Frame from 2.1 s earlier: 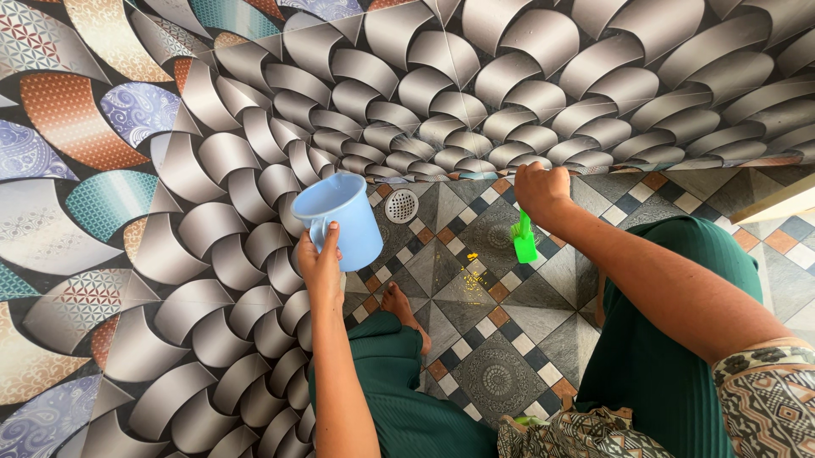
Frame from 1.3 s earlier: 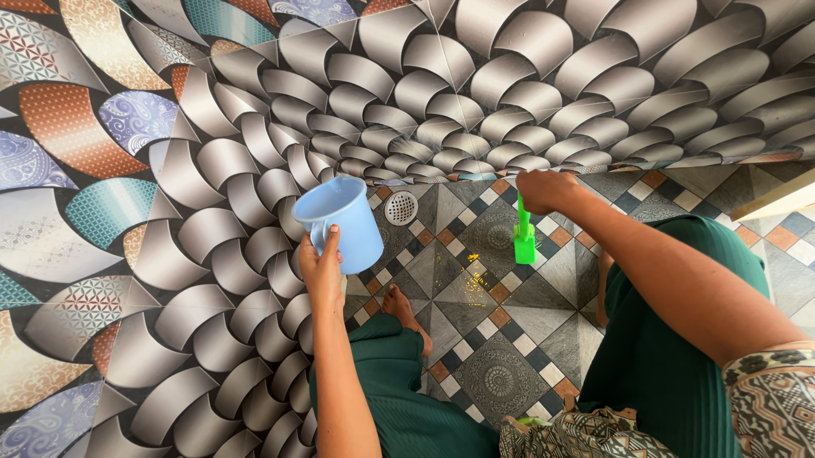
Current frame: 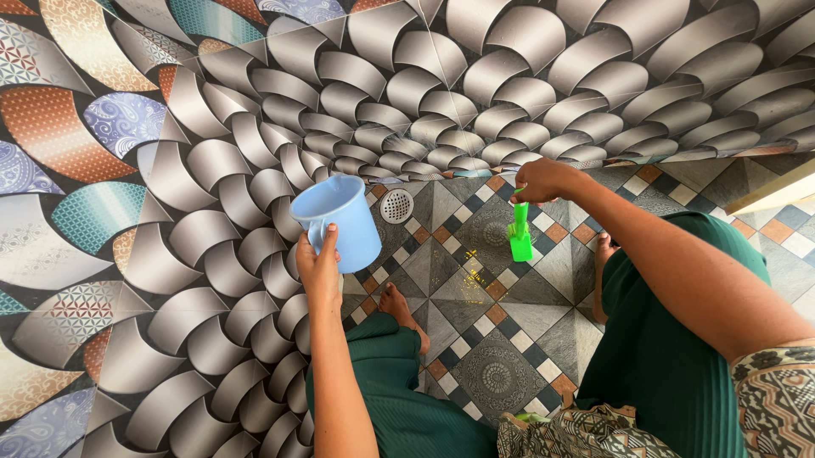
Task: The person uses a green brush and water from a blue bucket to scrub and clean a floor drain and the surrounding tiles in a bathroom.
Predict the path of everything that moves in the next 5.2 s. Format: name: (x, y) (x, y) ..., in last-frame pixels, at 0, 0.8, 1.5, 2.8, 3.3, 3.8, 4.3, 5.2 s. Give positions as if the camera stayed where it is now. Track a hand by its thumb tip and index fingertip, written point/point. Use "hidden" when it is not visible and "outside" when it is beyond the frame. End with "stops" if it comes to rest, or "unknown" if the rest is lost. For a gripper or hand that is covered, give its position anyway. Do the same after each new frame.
right hand: (512, 203)/(524, 193) (508, 191)/(519, 186) (513, 186)/(526, 190) (539, 201)/(538, 188) (534, 194)/(533, 185) (532, 198)/(530, 186) (528, 205)/(524, 188) (504, 219)/(510, 206)

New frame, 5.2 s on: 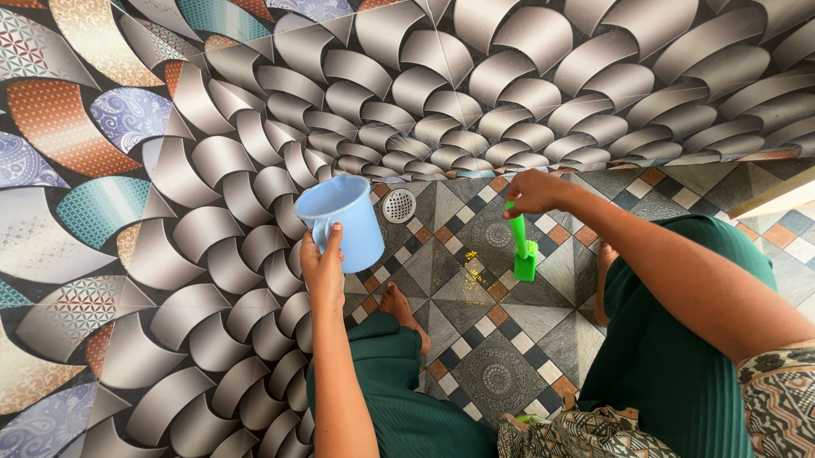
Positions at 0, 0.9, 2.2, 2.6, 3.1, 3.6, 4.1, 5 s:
right hand: (507, 219)/(513, 206) (490, 214)/(505, 206) (516, 205)/(525, 186) (511, 203)/(522, 186) (507, 204)/(518, 188) (513, 200)/(531, 192) (505, 201)/(523, 195) (513, 206)/(520, 193)

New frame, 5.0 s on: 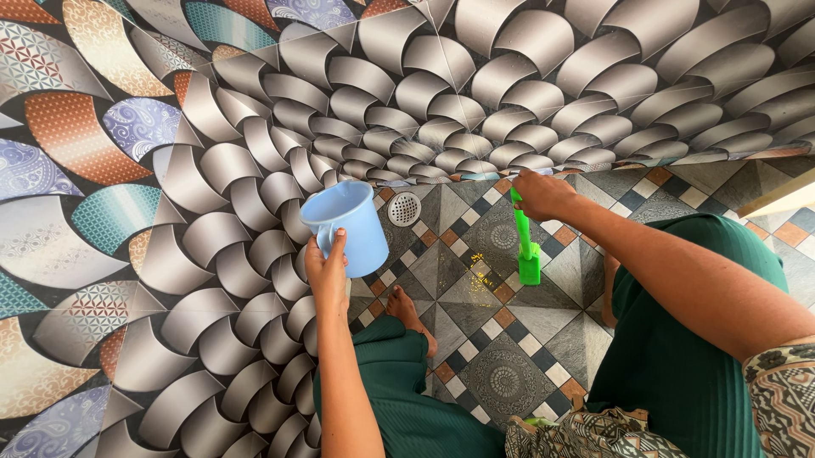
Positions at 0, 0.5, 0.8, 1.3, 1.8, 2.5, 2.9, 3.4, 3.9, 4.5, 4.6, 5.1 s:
light blue plastic mug: (348, 229) (347, 228) (347, 228) (347, 229) (348, 229) (351, 230) (346, 230) (340, 225) (327, 234) (357, 207) (359, 208) (312, 225)
green long-handled scrub brush: (523, 233) (522, 230) (521, 231) (520, 231) (520, 231) (546, 240) (521, 232) (463, 146) (433, 145) (494, 150) (476, 147) (418, 150)
left hand: (343, 230)/(340, 235) (342, 229)/(339, 235) (340, 229)/(338, 235) (341, 229)/(339, 236) (343, 230)/(341, 235) (346, 229)/(344, 233) (342, 228)/(339, 233) (334, 228)/(333, 230) (324, 231)/(320, 229) (359, 201)/(352, 198) (359, 201)/(353, 202) (316, 221)/(312, 224)
right hand: (516, 208)/(522, 195) (508, 201)/(522, 187) (511, 200)/(523, 185) (505, 200)/(520, 187) (514, 207)/(520, 188) (559, 220)/(561, 211) (545, 221)/(547, 217) (511, 175)/(533, 164) (483, 164)/(502, 155) (558, 176)/(586, 169) (534, 174)/(559, 163) (466, 168)/(491, 160)

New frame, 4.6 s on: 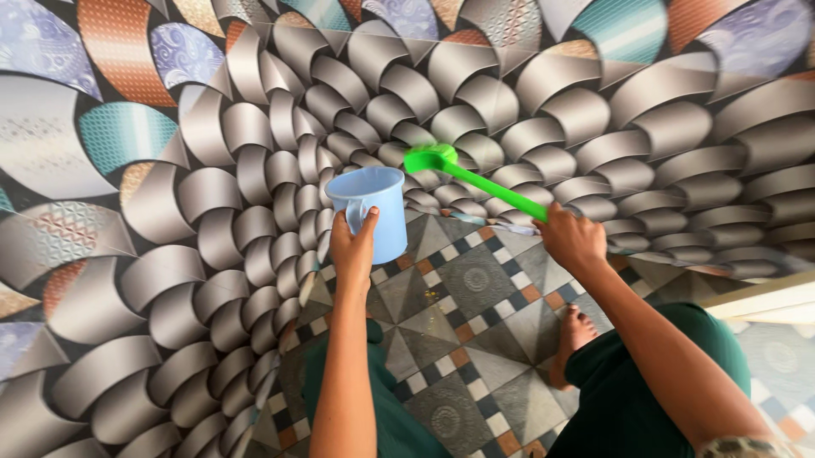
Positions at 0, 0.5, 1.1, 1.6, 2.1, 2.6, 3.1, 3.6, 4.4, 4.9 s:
light blue plastic mug: (371, 215) (318, 221) (333, 201) (337, 202) (330, 201) (319, 217) (307, 218) (306, 220) (307, 222) (310, 227)
green long-handled scrub brush: (485, 186) (431, 176) (502, 167) (436, 168) (451, 150) (442, 184) (427, 176) (425, 158) (420, 155) (423, 176)
left hand: (374, 207)/(366, 208) (324, 218)/(317, 220) (341, 196)/(335, 196) (347, 197)/(338, 196) (337, 195)/(328, 195) (322, 208)/(314, 211) (309, 209)/(302, 211) (309, 210)/(302, 213) (307, 213)/(300, 216) (311, 217)/(304, 220)
right hand: (533, 223)/(557, 219) (472, 203)/(496, 201) (559, 210)/(587, 205) (484, 205)/(507, 203) (502, 193)/(531, 195) (477, 208)/(499, 202) (464, 198)/(484, 192) (474, 192)/(499, 187) (464, 186)/(492, 182) (453, 196)/(477, 191)

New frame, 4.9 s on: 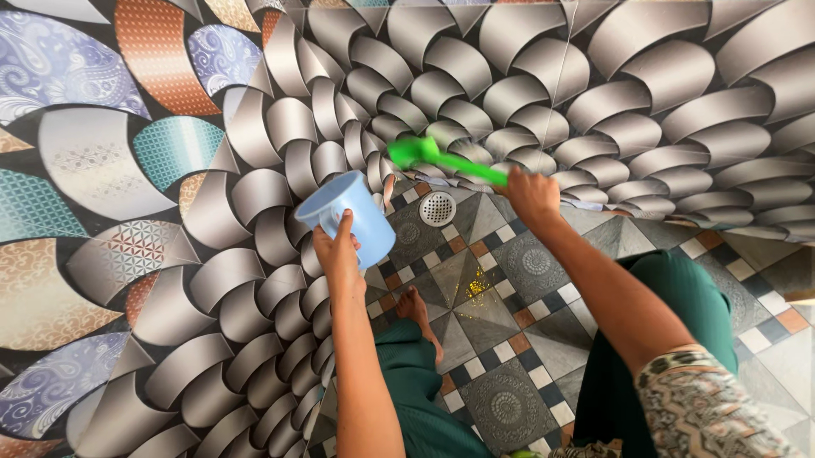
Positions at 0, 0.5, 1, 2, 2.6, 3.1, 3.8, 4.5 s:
light blue plastic mug: (348, 221) (340, 224) (342, 227) (356, 229) (352, 226) (355, 225) (345, 216) (364, 222)
green long-handled scrub brush: (461, 167) (466, 166) (444, 150) (440, 147) (427, 94) (474, 119) (525, 126) (527, 183)
left hand: (348, 212)/(341, 214) (340, 214)/(333, 218) (343, 218)/(334, 219) (358, 217)/(351, 218) (358, 214)/(350, 216) (360, 213)/(352, 215) (352, 202)/(344, 205) (370, 206)/(361, 210)
right hand: (493, 188)/(519, 182) (502, 188)/(525, 179) (483, 182)/(508, 179) (479, 181)/(506, 182) (486, 159)/(515, 158) (535, 173)/(568, 176) (585, 192)/(617, 195) (573, 210)/(606, 209)

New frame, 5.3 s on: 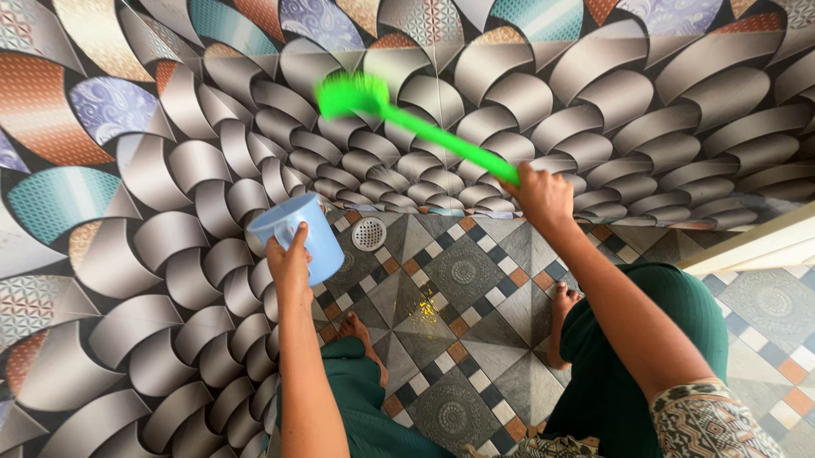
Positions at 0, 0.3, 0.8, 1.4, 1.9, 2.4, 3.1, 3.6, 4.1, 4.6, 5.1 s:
green long-handled scrub brush: (433, 135) (436, 158) (435, 175) (400, 142) (447, 128) (495, 111) (502, 112) (499, 116) (491, 176) (487, 186) (471, 160)
right hand: (498, 181)/(527, 182) (492, 184)/(524, 183) (480, 197)/(504, 189) (455, 199)/(471, 184) (500, 182)/(528, 175) (545, 175)/(578, 172) (546, 171)/(580, 172) (548, 171)/(582, 170) (526, 198)/(554, 191) (520, 202)/(548, 199) (516, 192)/(545, 187)

